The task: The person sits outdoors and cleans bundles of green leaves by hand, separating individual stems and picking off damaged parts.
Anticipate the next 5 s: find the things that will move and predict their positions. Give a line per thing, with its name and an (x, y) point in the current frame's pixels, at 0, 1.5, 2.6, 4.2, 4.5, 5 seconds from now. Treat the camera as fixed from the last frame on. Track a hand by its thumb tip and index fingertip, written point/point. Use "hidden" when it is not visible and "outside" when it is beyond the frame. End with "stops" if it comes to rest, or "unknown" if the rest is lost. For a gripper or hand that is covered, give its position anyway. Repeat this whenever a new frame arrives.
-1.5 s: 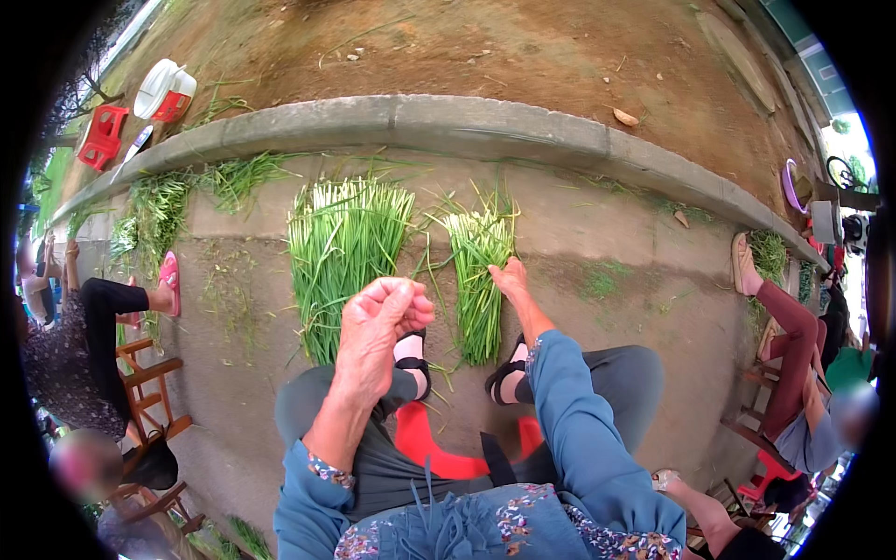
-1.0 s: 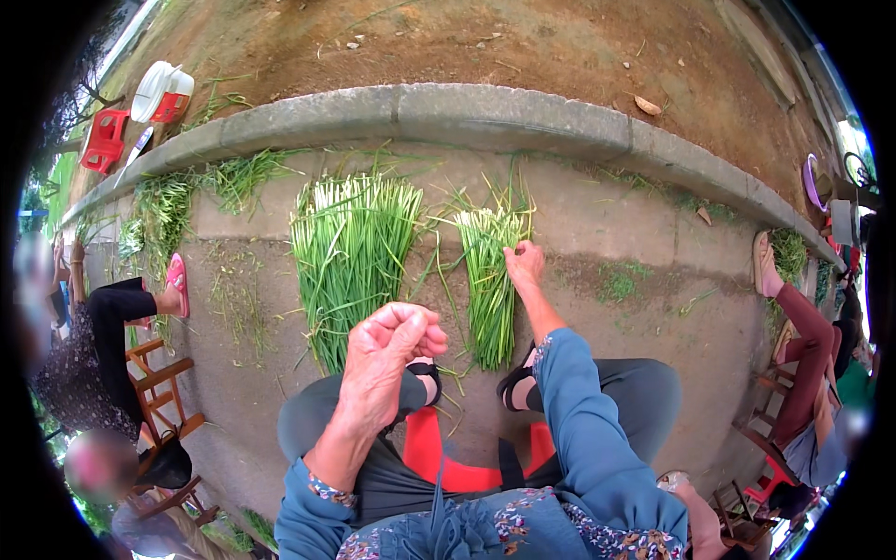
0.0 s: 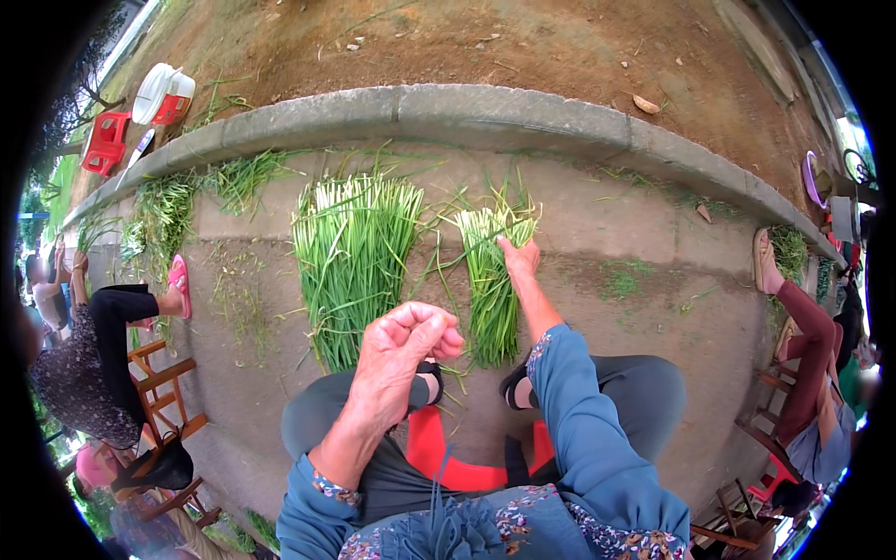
bunch of green chives: (510, 263) (535, 440) (539, 430) (478, 412) (470, 418) (470, 414)
left hand: (439, 317)/(451, 323) (450, 382)/(475, 345) (425, 374)/(460, 350) (505, 402)/(509, 378) (488, 396)/(497, 377) (497, 391)/(503, 375)
right hand: (499, 239)/(514, 234) (546, 365)/(551, 362) (566, 365)/(566, 371) (576, 369)/(595, 326) unknown

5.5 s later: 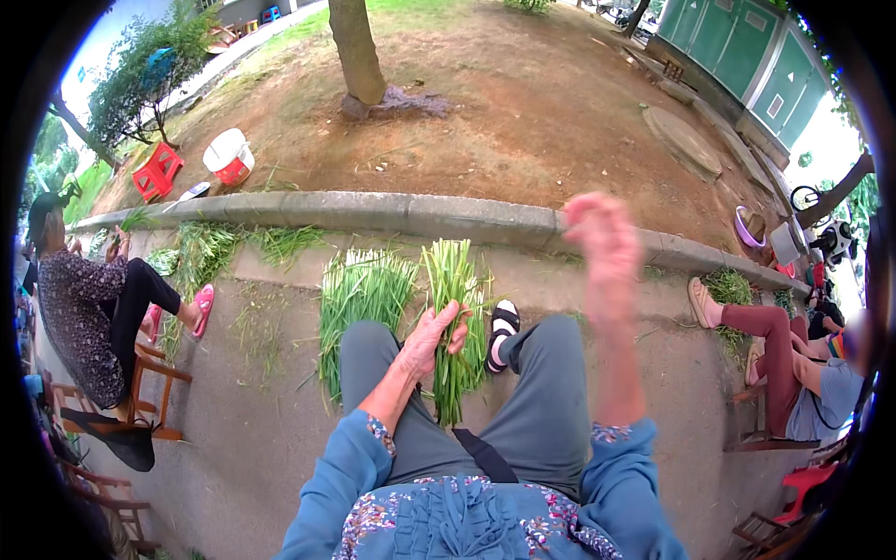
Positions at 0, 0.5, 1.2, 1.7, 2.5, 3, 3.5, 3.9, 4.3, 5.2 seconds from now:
bunch of green chives: (449, 325) (450, 328) (417, 327) (407, 329) (405, 330) (411, 335) (413, 338) (418, 338) (416, 340) (402, 337)
left hand: (453, 302)/(469, 314) (457, 307)/(470, 317) (417, 288)/(426, 300) (401, 287)/(410, 298) (399, 290)/(409, 301) (412, 295)/(421, 307) (410, 299)/(419, 312) (420, 301)/(430, 314) (415, 299)/(425, 313) (401, 298)/(410, 311)
right hand: (595, 223)/(586, 208) (504, 281)/(494, 284) (525, 279)/(517, 286) (533, 285)/(522, 291) (475, 298)/(468, 304) (466, 296)/(460, 305) (466, 295)/(460, 303) (464, 295)/(459, 303) (465, 292)/(460, 300) (454, 296)/(450, 304)

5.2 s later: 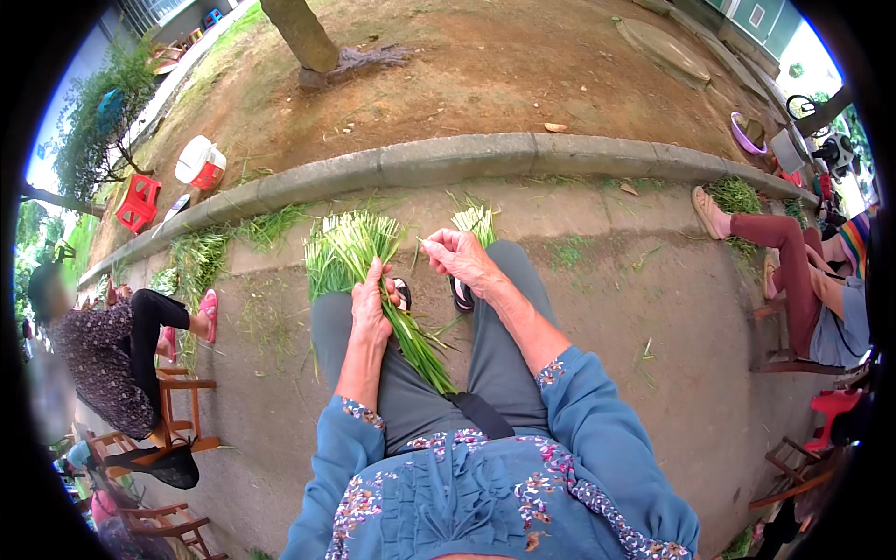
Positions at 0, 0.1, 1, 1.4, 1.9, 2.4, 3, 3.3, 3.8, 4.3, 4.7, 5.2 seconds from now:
bunch of green chives: (384, 294) (382, 294) (389, 303) (409, 253) (387, 270) (384, 274) (375, 274) (392, 278) (401, 276) (386, 277) (373, 281) (376, 282)
small bunch of green chive stems: hidden hidden hidden hidden hidden hidden hidden hidden (438, 241) (444, 224) (469, 224) (453, 236)
left hand: (374, 255)/(387, 266) (373, 258)/(385, 269) (380, 254)/(392, 262) (407, 231)/(428, 237) (395, 260)/(415, 266) (394, 252)/(408, 264) (366, 245)/(395, 257) (399, 256)/(414, 272) (420, 260)/(428, 272) (403, 254)/(402, 264) (379, 249)/(381, 262) (385, 251)/(390, 262)
right hand: (424, 242)/(423, 251) (420, 247)/(420, 256) (425, 241)/(417, 248) (495, 190)/(484, 197) (441, 217)/(422, 232) (455, 212)/(449, 242) (414, 274)/(427, 279) (442, 218)/(433, 225) (438, 222)/(432, 221) (467, 205)/(457, 209) (498, 195)/(489, 197) (472, 202)/(461, 203)

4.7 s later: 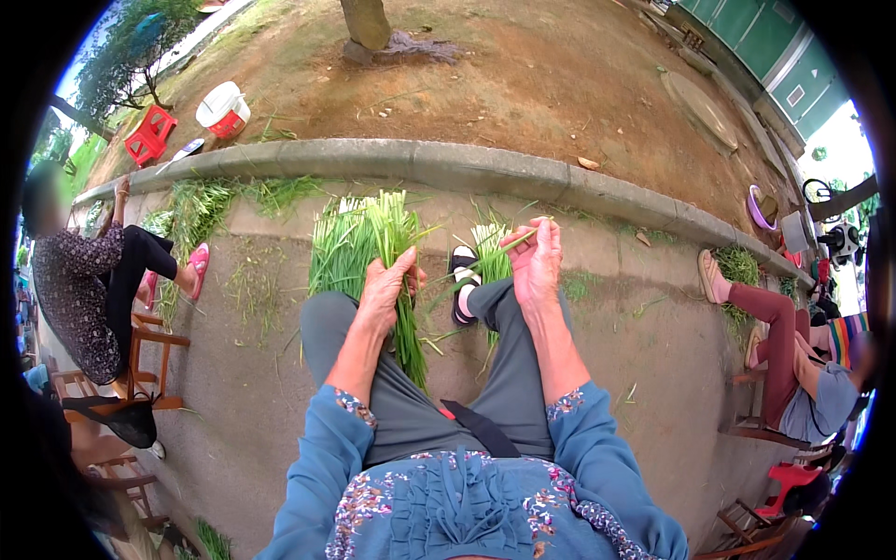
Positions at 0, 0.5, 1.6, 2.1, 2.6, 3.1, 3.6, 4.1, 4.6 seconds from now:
bunch of green chives: (398, 280) (403, 282) (422, 284) (417, 283) (416, 284) (426, 283) (421, 282) (401, 280) (375, 276)
small bunch of green chive stems: (511, 245) (493, 252) (464, 278) (470, 278) (492, 273) (490, 275) (489, 273) (491, 270) (499, 280)
left hand: (412, 248)/(409, 262) (421, 252)/(421, 264) (452, 280)/(444, 276) (446, 274)/(437, 275) (448, 279)/(446, 278) (454, 281)/(454, 286) (445, 265)/(449, 272) (415, 247)/(425, 265) (391, 241)/(391, 255)
right hand: (546, 223)/(537, 223) (520, 223)/(508, 222) (461, 248)/(454, 250) (464, 247)/(457, 249) (491, 232)/(479, 239) (462, 254)/(461, 252) (472, 246)/(464, 246) (504, 231)/(496, 229) (514, 230)/(505, 229)

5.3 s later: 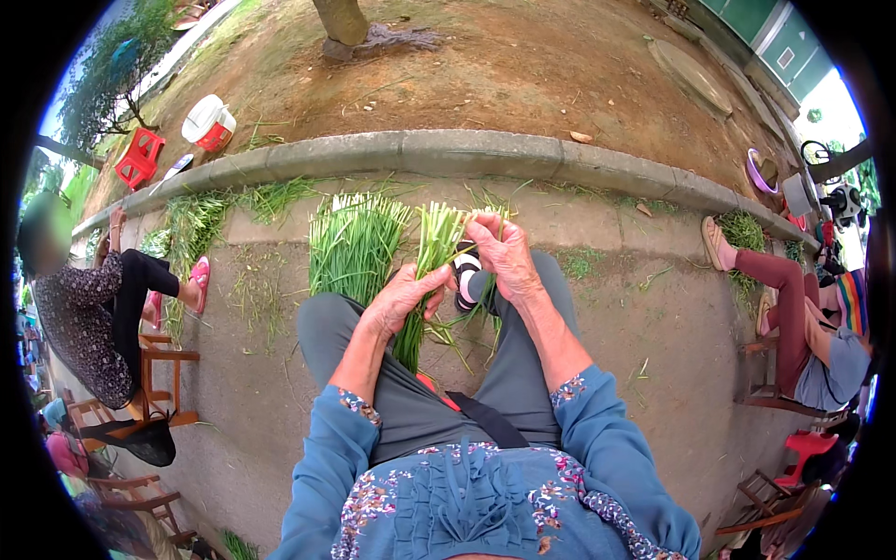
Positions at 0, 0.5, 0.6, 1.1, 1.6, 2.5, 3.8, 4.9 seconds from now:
bunch of green chives: (426, 280) (414, 272) (414, 274) (404, 272) (371, 270) (362, 274) (383, 276) (422, 283)
small bunch of green chive stems: (496, 263) (499, 260) (499, 262) (497, 260) (504, 233) (511, 240) (519, 245) (473, 264)
left hand: (447, 268)/(451, 287) (435, 254)/(441, 254) (434, 254)/(440, 255) (421, 244)/(428, 244) (382, 239)/(386, 247) (358, 236)/(361, 242) (395, 246)/(396, 257) (438, 253)/(441, 268)
right hand: (474, 225)/(469, 223) (485, 217)/(476, 222) (484, 217)/(475, 221) (475, 223)/(471, 228) (510, 202)/(508, 214) (527, 195)/(519, 203) (541, 198)/(533, 205) (455, 225)/(449, 234)

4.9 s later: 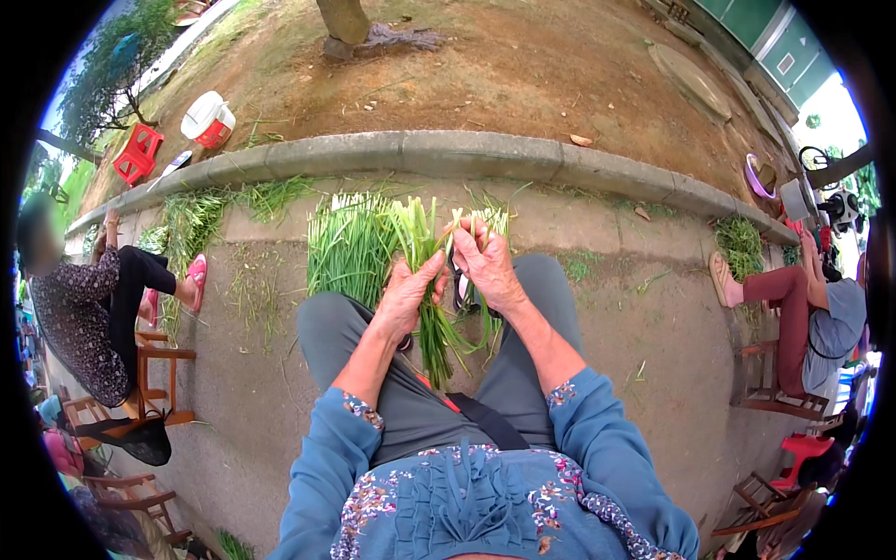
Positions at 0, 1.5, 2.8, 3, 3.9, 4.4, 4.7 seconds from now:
small bunch of green chive stems: (476, 266) (491, 266) (504, 264) (510, 263) (489, 275) (485, 278) (490, 284)
left hand: (441, 254)/(443, 269) (434, 250)/(451, 275) (424, 246)/(437, 268) (425, 247)/(438, 270) (461, 272)/(453, 276) (458, 272)/(454, 278) (448, 270)/(445, 273)
right hand: (458, 226)/(452, 235) (473, 226)/(465, 227) (513, 208)/(505, 211) (522, 205)/(516, 205) (478, 222)/(486, 222) (468, 227)/(471, 231) (461, 233)/(465, 237)

